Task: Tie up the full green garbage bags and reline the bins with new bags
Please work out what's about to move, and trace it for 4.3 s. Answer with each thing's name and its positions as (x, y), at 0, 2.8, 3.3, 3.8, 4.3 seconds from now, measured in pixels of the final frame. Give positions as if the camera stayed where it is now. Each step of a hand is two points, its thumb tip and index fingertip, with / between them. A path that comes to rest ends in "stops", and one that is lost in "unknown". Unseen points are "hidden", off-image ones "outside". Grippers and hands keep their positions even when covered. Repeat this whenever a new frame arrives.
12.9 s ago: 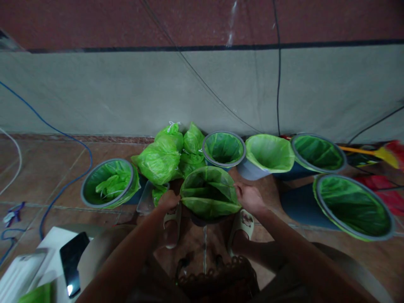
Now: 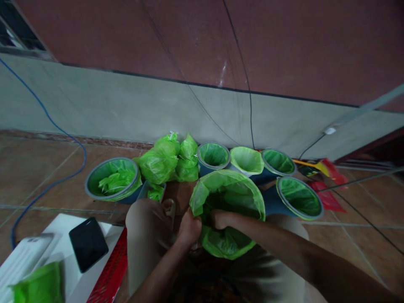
green bin liner bag: (228, 210) (207, 190) stops
dark purple waste bin: (226, 221) (206, 195) (211, 195) (208, 195) (208, 194)
left hand: (197, 217)/(201, 210) (192, 203)/(190, 200) (189, 204)/(193, 203) (193, 209)/(197, 205) (191, 209)/(194, 202)

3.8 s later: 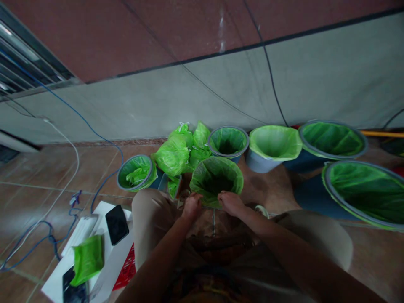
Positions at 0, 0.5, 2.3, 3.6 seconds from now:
green bin liner bag: (217, 181) (217, 180) (230, 182) (229, 183)
dark purple waste bin: (216, 188) (216, 186) (228, 189) (228, 190)
right hand: (221, 201)/(220, 204) (224, 197)/(221, 197) (220, 208)/(217, 195) (230, 207)/(228, 205)

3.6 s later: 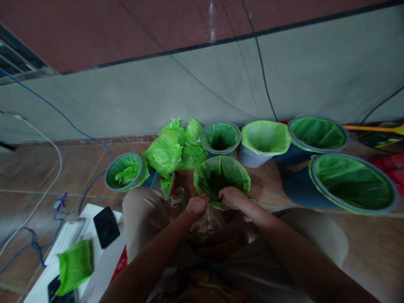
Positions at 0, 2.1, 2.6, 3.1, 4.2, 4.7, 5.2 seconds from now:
green bin liner bag: (222, 179) (213, 188) (247, 174) (282, 179) (284, 178) stops
dark purple waste bin: (221, 186) (212, 192) (245, 179) (279, 182) (281, 181) stops
left hand: (205, 204)/(208, 203) (190, 193)/(193, 194) (219, 175)/(221, 177) (252, 175)/(254, 176) (256, 169)/(256, 175) (248, 166)/(246, 173) (177, 162)/(178, 163)

